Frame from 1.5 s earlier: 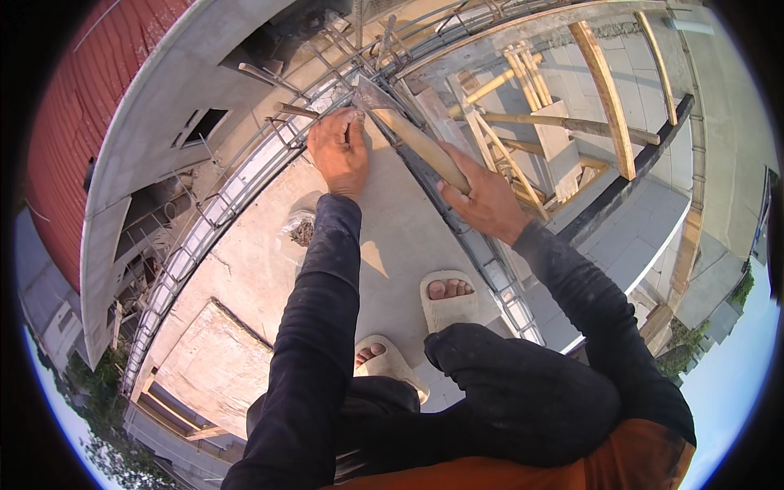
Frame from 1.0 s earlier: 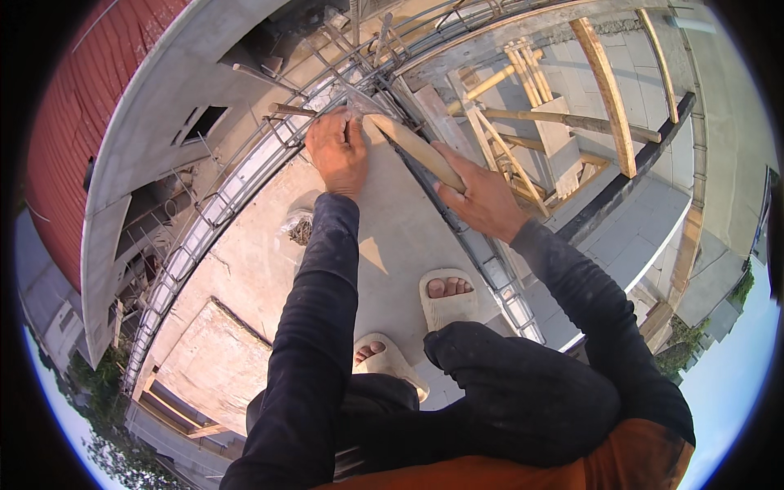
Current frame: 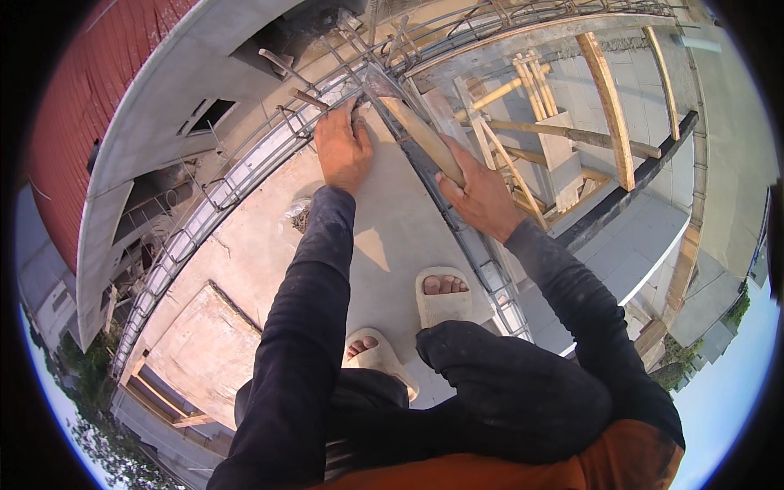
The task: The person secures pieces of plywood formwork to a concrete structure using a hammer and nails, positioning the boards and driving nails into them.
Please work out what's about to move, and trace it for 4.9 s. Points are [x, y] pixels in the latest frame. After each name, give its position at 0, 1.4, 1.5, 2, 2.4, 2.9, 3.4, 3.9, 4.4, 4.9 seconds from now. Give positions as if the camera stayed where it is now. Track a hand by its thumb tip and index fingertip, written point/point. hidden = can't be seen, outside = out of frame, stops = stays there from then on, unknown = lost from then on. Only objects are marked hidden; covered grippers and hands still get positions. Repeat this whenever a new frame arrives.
hatchet with wooden handle: [416, 130] [425, 131] [443, 141] [440, 172] [472, 167] [474, 171] [556, 199] [595, 315] [504, 198] [489, 175]
left hand: [359, 119]/[352, 104] [352, 123]/[346, 109] [350, 127]/[343, 108] [358, 141]/[344, 103] [360, 131]/[345, 103] [364, 102]/[339, 91] [378, 107]/[342, 87] [343, 89]/[330, 82] [336, 99]/[321, 108] [319, 112]/[311, 119]
right hand: [441, 177]/[445, 135] [438, 180]/[457, 165] [441, 189]/[460, 172] [442, 223]/[459, 214] [466, 210]/[482, 206] [467, 208]/[481, 204] [535, 237]/[545, 237] [574, 339]/[583, 334] [514, 233]/[521, 226] [500, 208]/[501, 198]

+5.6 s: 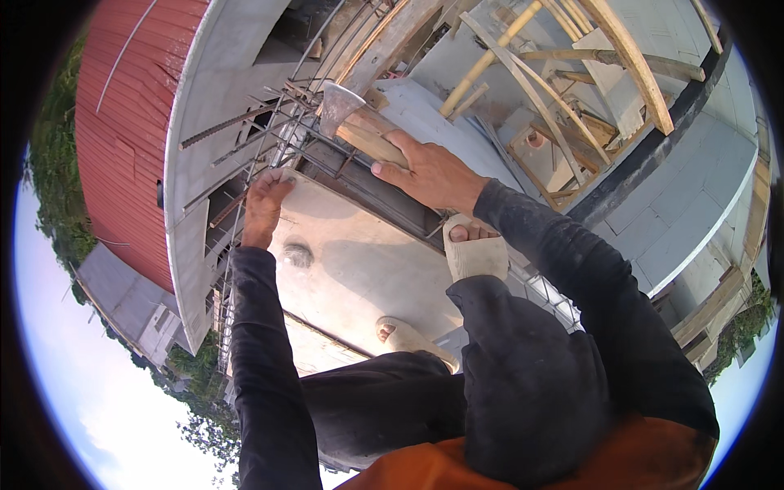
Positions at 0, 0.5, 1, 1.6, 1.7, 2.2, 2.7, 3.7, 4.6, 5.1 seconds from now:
hatchet with wooden handle: [368, 142] [332, 154] [316, 136] [314, 157] [315, 163] [318, 163] [316, 161] [299, 146] [288, 162] [386, 191]
left hand: [289, 182]/[293, 175] [290, 181]/[295, 173] [289, 180]/[294, 174] [285, 182]/[292, 173] [285, 181]/[293, 172] [288, 178]/[296, 169] [288, 177]/[287, 170] [294, 180]/[285, 174] [309, 168]/[298, 159] [302, 165]/[297, 164]
right hand: [379, 172]/[393, 147] [357, 171]/[361, 148] [323, 165]/[340, 135] [329, 171]/[342, 152] [330, 175]/[342, 155] [328, 179]/[346, 156] [328, 178]/[346, 154] [312, 158]/[322, 129] [310, 176]/[316, 140] [392, 213]/[412, 187]

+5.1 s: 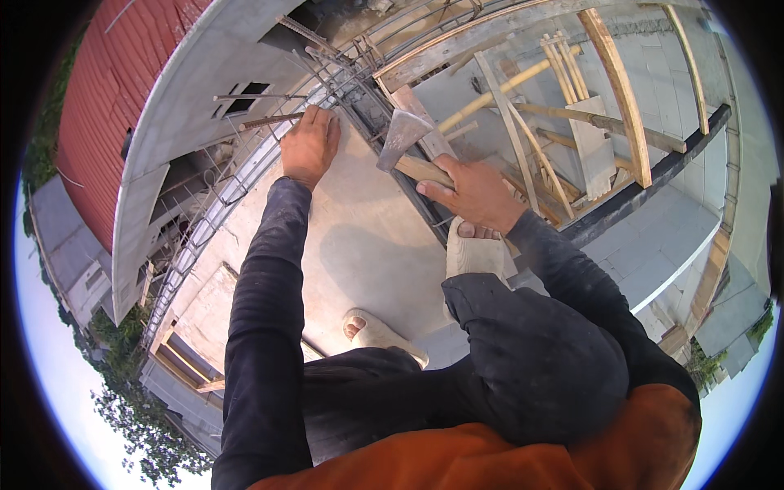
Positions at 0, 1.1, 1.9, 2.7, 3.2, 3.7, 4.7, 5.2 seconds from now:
hatchet with wooden handle: [419, 168] [464, 186] [433, 191] [436, 185] stops
left hand: [335, 122]/[329, 119] [374, 168]/[371, 166] [385, 175]/[381, 166] [373, 183]/[363, 155] [376, 187]/[359, 152] [377, 185]/[361, 150] [300, 210]/[293, 208] [302, 205]/[296, 205]
right hand: [423, 189]/[440, 173] [465, 227]/[472, 195] [444, 224]/[457, 203] [444, 215]/[460, 200] [440, 206]/[461, 193] [445, 203]/[468, 190] stops

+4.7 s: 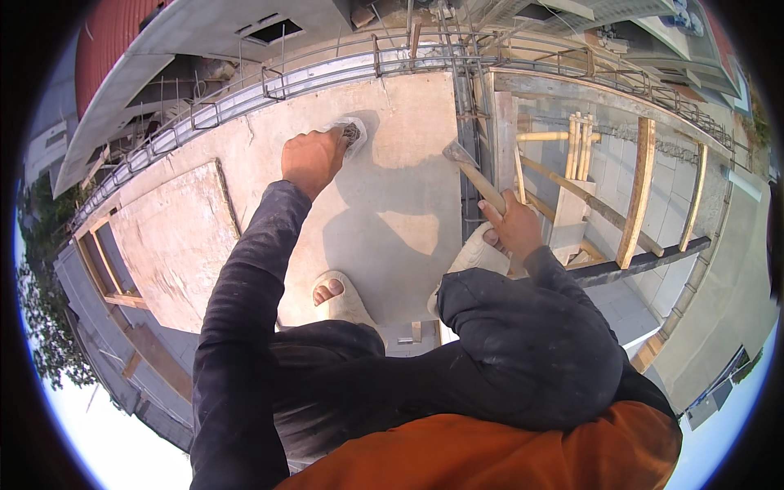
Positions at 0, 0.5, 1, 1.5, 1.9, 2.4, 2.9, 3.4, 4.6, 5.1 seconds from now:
hatchet with wooden handle: [480, 183] [479, 183] [481, 183] [479, 180] [477, 180] [478, 183] [485, 162] [448, 124] [443, 115] [443, 122]
small metal nail: hidden hidden [340, 136] [381, 186] [371, 195] [370, 77] [395, 81] [393, 83] [380, 78] [355, 86]
left hand: [343, 143]/[333, 138] [348, 139]/[338, 136] [339, 142]/[335, 138] [382, 190]/[371, 183] [370, 201]/[373, 194] [365, 81]/[370, 68] [386, 87]/[392, 80] [388, 89]/[393, 82] [368, 86]/[375, 79] [357, 92]/[353, 89]
right hand: [481, 206]/[502, 207] [482, 206]/[502, 205] [482, 206]/[503, 205] [479, 208]/[503, 206] [480, 210]/[501, 204] [483, 209]/[500, 208] [488, 194]/[496, 187] [460, 167]/[470, 136] [452, 154]/[466, 126] [449, 156]/[463, 150]

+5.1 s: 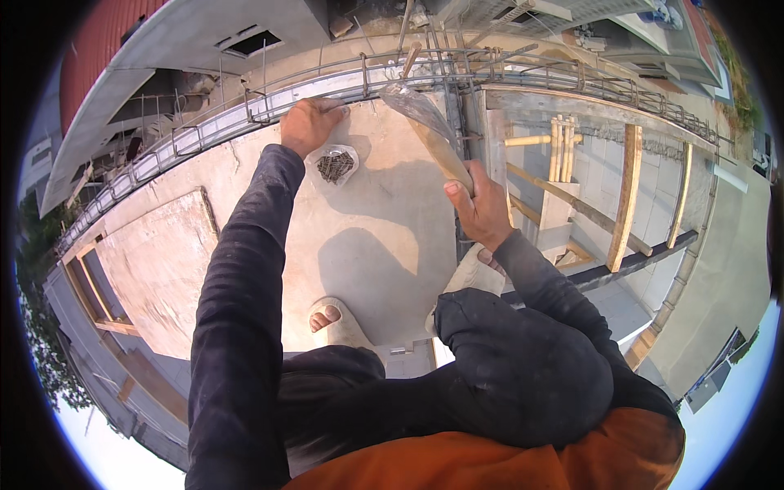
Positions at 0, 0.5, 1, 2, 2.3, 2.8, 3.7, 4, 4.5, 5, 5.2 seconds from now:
hatchet with wooden handle: [437, 145] [440, 142] [464, 152] [459, 154] [451, 153] [449, 134] [464, 131] [443, 124] [452, 153] [444, 140] [444, 147]
small metal nail: [344, 107] [349, 108] [363, 101] hidden hidden [359, 103] [357, 99] [360, 99] hidden hidden hidden
left hand: [346, 113]/[342, 109] [350, 113]/[344, 109] [361, 109]/[358, 102] [381, 106]/[376, 98] [376, 107]/[375, 96] [356, 111]/[352, 100] [354, 114]/[350, 99] [354, 111]/[352, 96] [333, 114]/[343, 98] [333, 120]/[346, 99] [332, 114]/[346, 91]
right hand: [445, 181]/[458, 172] [448, 179]/[461, 168] [470, 183]/[483, 180] [469, 189]/[486, 181] [466, 190]/[485, 177] [454, 176]/[474, 162] [462, 180]/[476, 165] [455, 171]/[468, 156] [448, 192]/[449, 184] [450, 184]/[458, 171] [445, 188]/[448, 176]

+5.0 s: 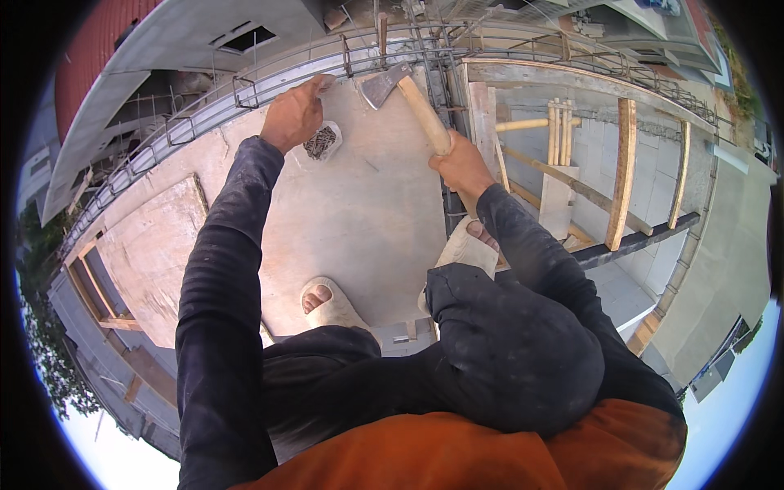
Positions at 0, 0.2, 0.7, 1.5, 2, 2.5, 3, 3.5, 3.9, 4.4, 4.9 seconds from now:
hatchet with wooden handle: [425, 115] [425, 121] [426, 127] [454, 123] [469, 135] [488, 127] [437, 113] [381, 104] [343, 106] [350, 106] [360, 95]
small metal nail: hidden hidden hidden hidden hidden [263, 105] [299, 109] [302, 107] [301, 109] [305, 107] hidden
left hand: [314, 101]/[325, 80] [312, 96]/[325, 73] [310, 100]/[322, 78] [318, 131]/[319, 122] [369, 179]/[373, 171] [269, 109]/[266, 98] [298, 112]/[298, 106] [300, 112]/[298, 105] [302, 112]/[297, 105] [303, 112]/[298, 104] [287, 111]/[285, 99]
right hand: [434, 158]/[442, 145] [428, 162]/[432, 150] [422, 171]/[424, 163] [448, 166]/[457, 162] [458, 177]/[467, 174] [492, 177]/[500, 165] [438, 178]/[453, 142] [406, 143]/[409, 105] [373, 130]/[368, 97] [380, 128]/[371, 95] [382, 120]/[391, 97]

